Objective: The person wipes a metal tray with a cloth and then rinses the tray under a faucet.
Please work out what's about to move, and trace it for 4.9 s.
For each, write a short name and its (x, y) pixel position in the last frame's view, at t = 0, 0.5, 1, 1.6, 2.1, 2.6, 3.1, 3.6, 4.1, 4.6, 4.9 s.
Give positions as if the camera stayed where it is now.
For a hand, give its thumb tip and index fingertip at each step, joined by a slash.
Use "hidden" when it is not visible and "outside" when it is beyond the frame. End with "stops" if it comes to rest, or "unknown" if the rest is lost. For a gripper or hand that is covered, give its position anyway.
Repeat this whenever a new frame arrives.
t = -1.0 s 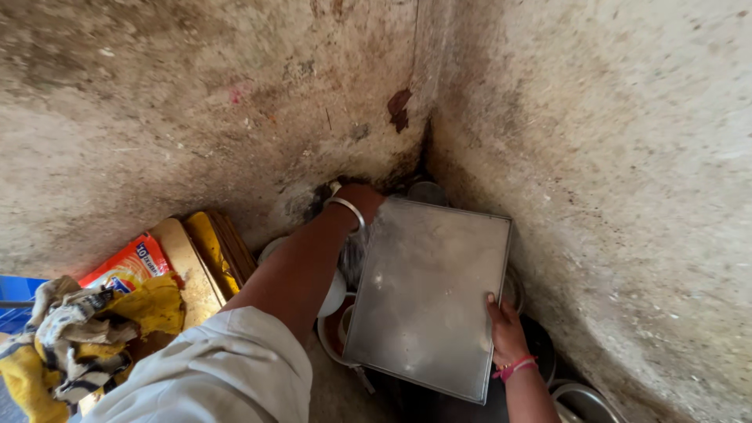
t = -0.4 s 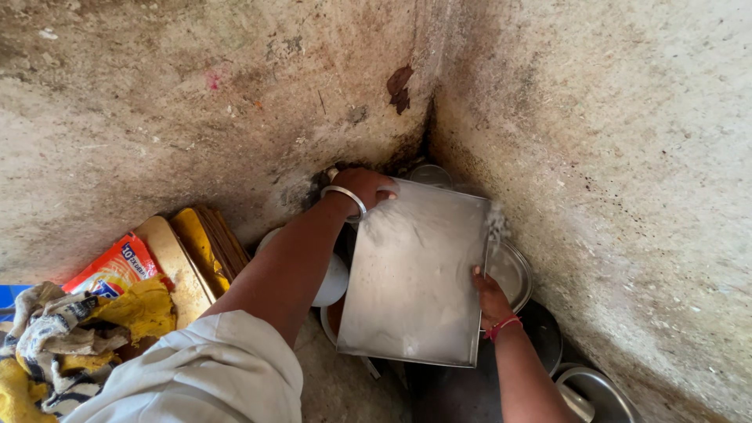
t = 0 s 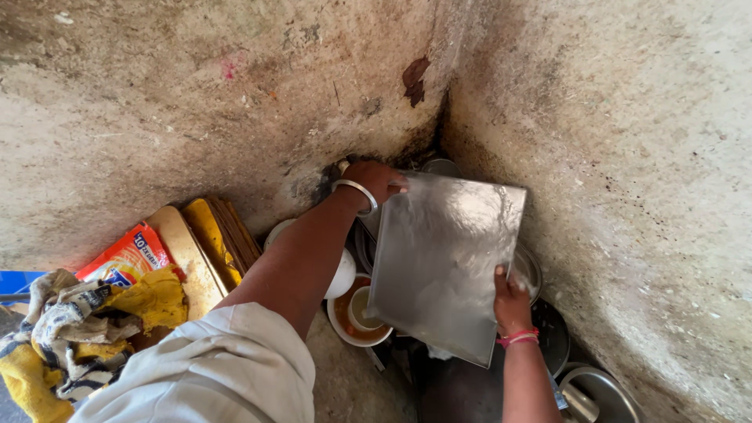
rectangular metal tray: (445, 266) (445, 280) (425, 267) (461, 262) (407, 266) (405, 272) (402, 271) (404, 255) (488, 272) (436, 258) (422, 266)
left hand: (400, 190)/(405, 188) (400, 190)/(400, 189) (398, 193)/(403, 185) (408, 197)/(392, 183) (396, 189)/(390, 188) (391, 189)/(389, 183) (390, 193)/(387, 192) (394, 189)/(381, 189) (384, 177)/(383, 173) (387, 182)/(391, 178) (389, 179)/(391, 169)
right hand: (499, 268)/(496, 272) (507, 274)/(494, 274) (488, 280)/(475, 281) (516, 280)/(503, 284) (465, 236)/(467, 228) (421, 161)/(419, 159) (413, 160)/(414, 166) (385, 335)/(391, 286) (526, 337)/(523, 328) (496, 308)/(474, 295) (485, 304)/(463, 293)

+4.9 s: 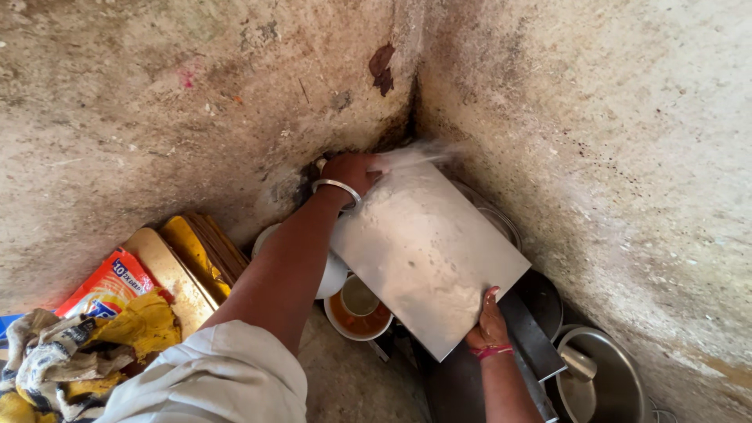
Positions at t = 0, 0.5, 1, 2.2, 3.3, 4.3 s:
rectangular metal tray: (428, 256) (456, 229) (436, 241) (445, 244) (443, 251) (427, 260)
left hand: (383, 172)/(384, 162) (390, 162)/(370, 178) (391, 151)/(367, 177) (389, 164)/(378, 175) (391, 169)/(379, 184) (376, 219)/(369, 205)
right hand: (496, 287)/(472, 278) (521, 275)/(496, 271) (511, 272)/(490, 261) (525, 271)/(500, 268) (436, 344)/(417, 320) (456, 323)/(452, 317)

